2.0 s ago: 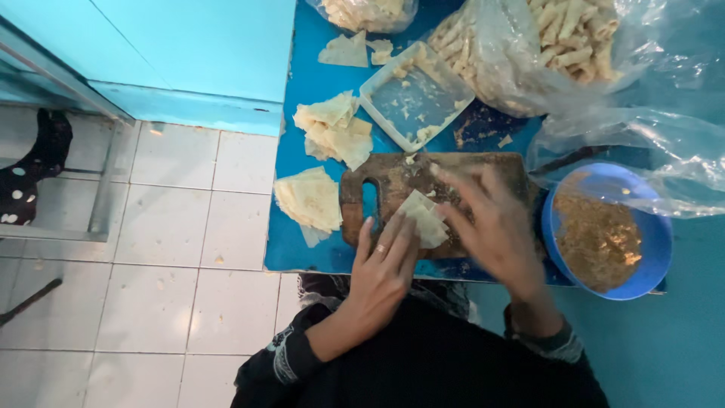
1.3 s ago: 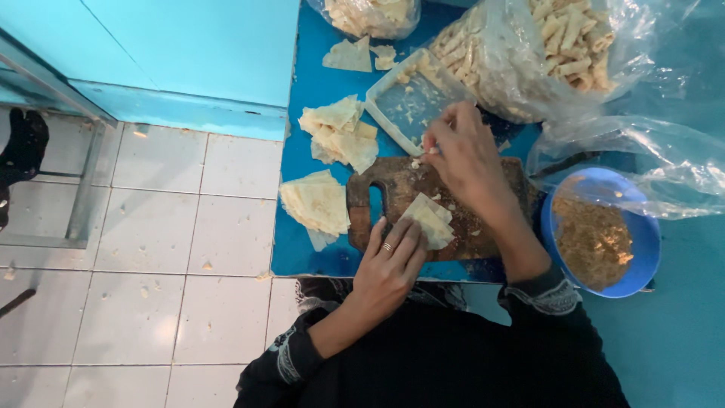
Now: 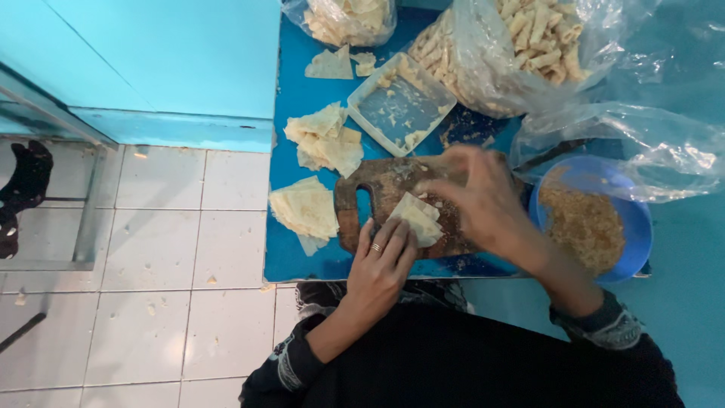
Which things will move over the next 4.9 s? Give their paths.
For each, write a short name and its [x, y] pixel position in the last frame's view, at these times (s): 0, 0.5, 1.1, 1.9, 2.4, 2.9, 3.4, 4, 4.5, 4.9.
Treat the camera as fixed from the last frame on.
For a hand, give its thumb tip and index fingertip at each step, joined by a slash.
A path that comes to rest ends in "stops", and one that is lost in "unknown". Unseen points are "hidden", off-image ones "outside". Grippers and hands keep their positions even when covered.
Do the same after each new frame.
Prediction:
left hand: [404, 257]/[411, 232] [408, 258]/[411, 233] [391, 258]/[405, 232] [392, 244]/[388, 236] [390, 247]/[388, 237] [394, 244]/[392, 228] [400, 241]/[400, 235] [401, 242]/[396, 238] [420, 247]/[423, 233] [411, 257]/[414, 234]
right hand: [459, 193]/[424, 185] [436, 239]/[410, 208] [594, 242]/[596, 201] [563, 229]/[582, 209] [457, 244]/[440, 228] [451, 238]/[449, 224] [440, 237]/[444, 228] [429, 233]/[437, 224] [434, 238]/[437, 227] [432, 247]/[429, 233]

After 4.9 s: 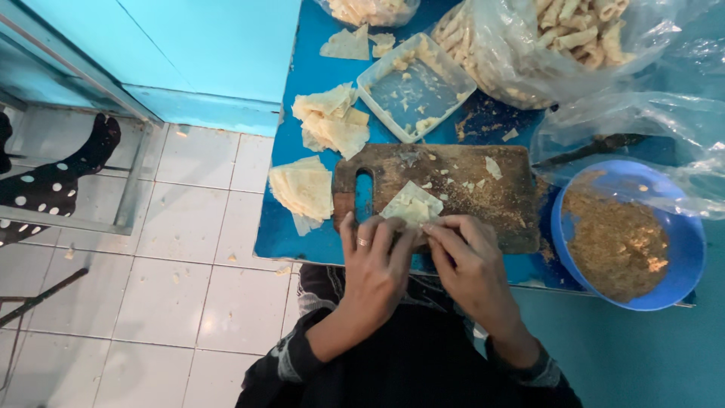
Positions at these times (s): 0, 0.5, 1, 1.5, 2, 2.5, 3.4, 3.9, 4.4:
thin pale pastry wrapper: [412, 207] [415, 208] [414, 205] [413, 204] [412, 204] [412, 205] [484, 184] [563, 26] [439, 213]
left hand: [407, 249]/[410, 226] [412, 238]/[405, 230] [404, 234]/[405, 226] [406, 230]/[406, 222] [406, 219]/[401, 214] [398, 223]/[403, 207] [403, 224]/[393, 217] [391, 233]/[386, 219] [424, 227]/[422, 213]
right hand: [431, 241]/[428, 226] [427, 238]/[429, 228] [422, 229]/[425, 216] [421, 232]/[426, 218] [419, 224]/[425, 214] [418, 220]/[425, 208] [495, 194]/[499, 180] [579, 34]/[583, 15] [453, 218]/[442, 202]

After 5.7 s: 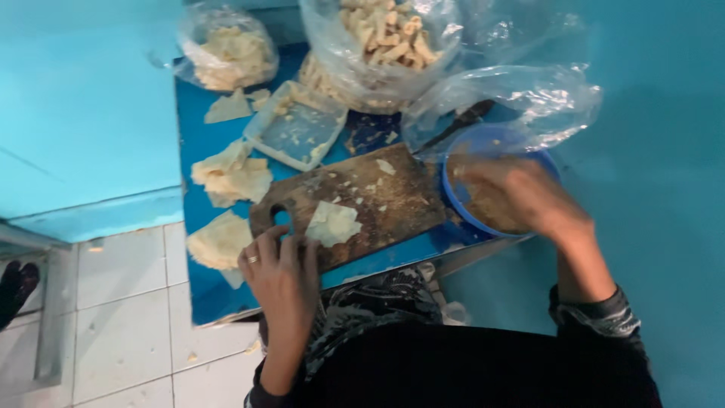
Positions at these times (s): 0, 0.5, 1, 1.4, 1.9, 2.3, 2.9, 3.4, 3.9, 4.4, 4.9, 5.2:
thin pale pastry wrapper: [332, 223] [332, 223] [332, 223] [328, 218] [328, 217] [329, 215] [335, 211] [332, 210] [327, 213] [330, 213] [332, 211] [338, 210]
left hand: [312, 244]/[300, 242] [324, 242]/[316, 239] [315, 242]/[316, 235] [315, 241]/[311, 233] [319, 236]/[312, 231] [321, 233]/[314, 229] [327, 231]/[315, 225] [327, 231]/[317, 225] [322, 241]/[321, 231] [318, 238]/[317, 231] [321, 233]/[314, 223] [319, 241]/[314, 232]
right hand: [474, 186]/[458, 166] [483, 219]/[465, 192] [400, 212]/[407, 189] [344, 229]/[339, 224] [340, 230]/[341, 222] [345, 226]/[340, 220] [352, 224]/[356, 215] [350, 217]/[355, 211] [350, 225]/[343, 219] [352, 230]/[349, 217] [346, 230]/[344, 221] [350, 234]/[342, 218]

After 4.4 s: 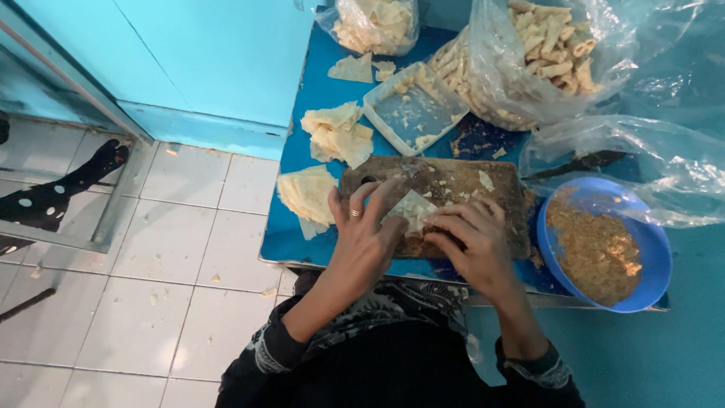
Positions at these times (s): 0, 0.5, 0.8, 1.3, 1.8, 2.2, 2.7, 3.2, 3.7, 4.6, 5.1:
thin pale pastry wrapper: [413, 212] [416, 211] [422, 212] [412, 204] [413, 202] [412, 202] [416, 204] [407, 202] [461, 205] hidden hidden
left hand: [396, 231]/[398, 224] [401, 227]/[398, 216] [394, 233]/[393, 223] [408, 219]/[400, 209] [402, 218]/[400, 210] [406, 213]/[401, 204] [404, 213]/[401, 209] [397, 211]/[395, 192] [390, 208]/[386, 195] [392, 225]/[394, 201] [394, 216]/[386, 215]
right hand: [429, 236]/[431, 222] [423, 233]/[425, 225] [426, 240]/[426, 222] [418, 217]/[421, 212] [420, 226]/[422, 217] [416, 214]/[422, 204] [415, 216]/[418, 198] [411, 197]/[415, 186] [466, 203]/[465, 194] [587, 250]/[574, 219] [567, 257]/[576, 247]

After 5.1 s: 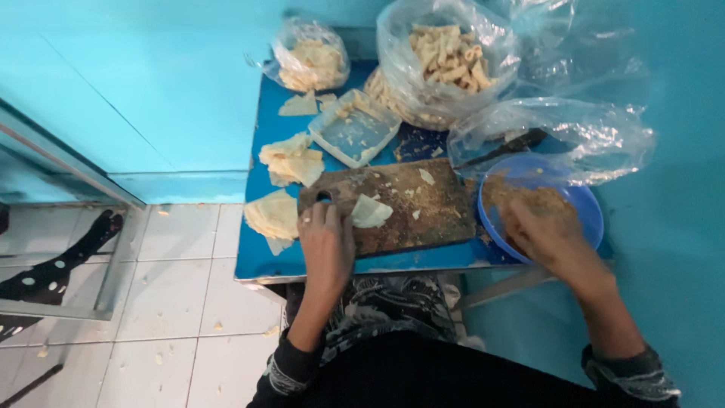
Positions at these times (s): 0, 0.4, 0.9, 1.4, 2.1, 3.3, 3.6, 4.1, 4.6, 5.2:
thin pale pastry wrapper: [370, 212] [370, 212] [361, 202] [359, 200] [352, 198] [351, 196] [354, 205] [353, 200] [346, 195] [353, 210]
left hand: [348, 216]/[341, 217] [343, 209]/[338, 208] [341, 209]/[343, 196] [353, 205]/[350, 198] [351, 213]/[347, 209] [339, 210]/[339, 195] [347, 217]/[347, 194] [348, 212]/[346, 201] [332, 194]/[333, 171] [335, 196]/[331, 180]
right hand: [508, 226]/[512, 215] [377, 211]/[385, 196] [378, 208]/[389, 200] [373, 205]/[382, 199] [369, 210]/[365, 201] [361, 211]/[362, 198] [362, 217]/[365, 208] [362, 209]/[366, 201] [358, 194]/[363, 190] [360, 210]/[366, 204]

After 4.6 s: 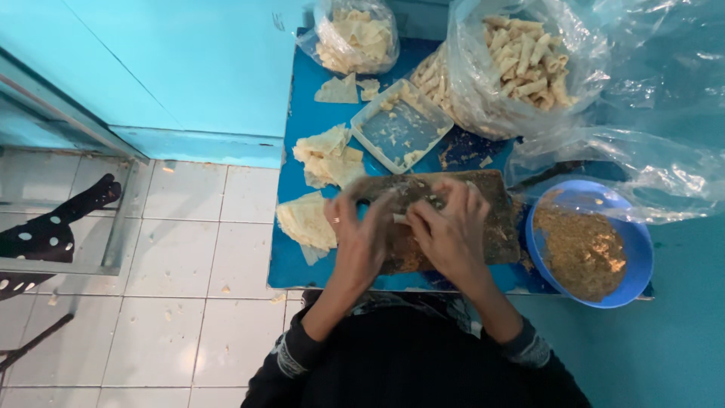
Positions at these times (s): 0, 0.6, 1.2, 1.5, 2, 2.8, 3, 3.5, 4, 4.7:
thin pale pastry wrapper: [401, 219] [408, 237] [404, 237] [405, 232] [406, 244] [408, 261] [407, 255] [408, 256] [399, 245] hidden
left hand: [386, 217]/[391, 194] [393, 225]/[391, 208] [397, 242]/[393, 221] [404, 246]/[402, 222] [397, 256]/[393, 221] [400, 269]/[406, 257] [401, 265]/[406, 252] [401, 265]/[405, 252] [396, 251]/[394, 240] [267, 231]/[263, 223]
right hand: [409, 215]/[415, 211] [415, 238]/[421, 231] [423, 249]/[419, 223] [418, 236]/[423, 219] [439, 225]/[440, 196] [417, 257]/[408, 228] [410, 258]/[409, 231] [416, 252]/[417, 224] [413, 252]/[411, 216] [511, 83]/[529, 55]

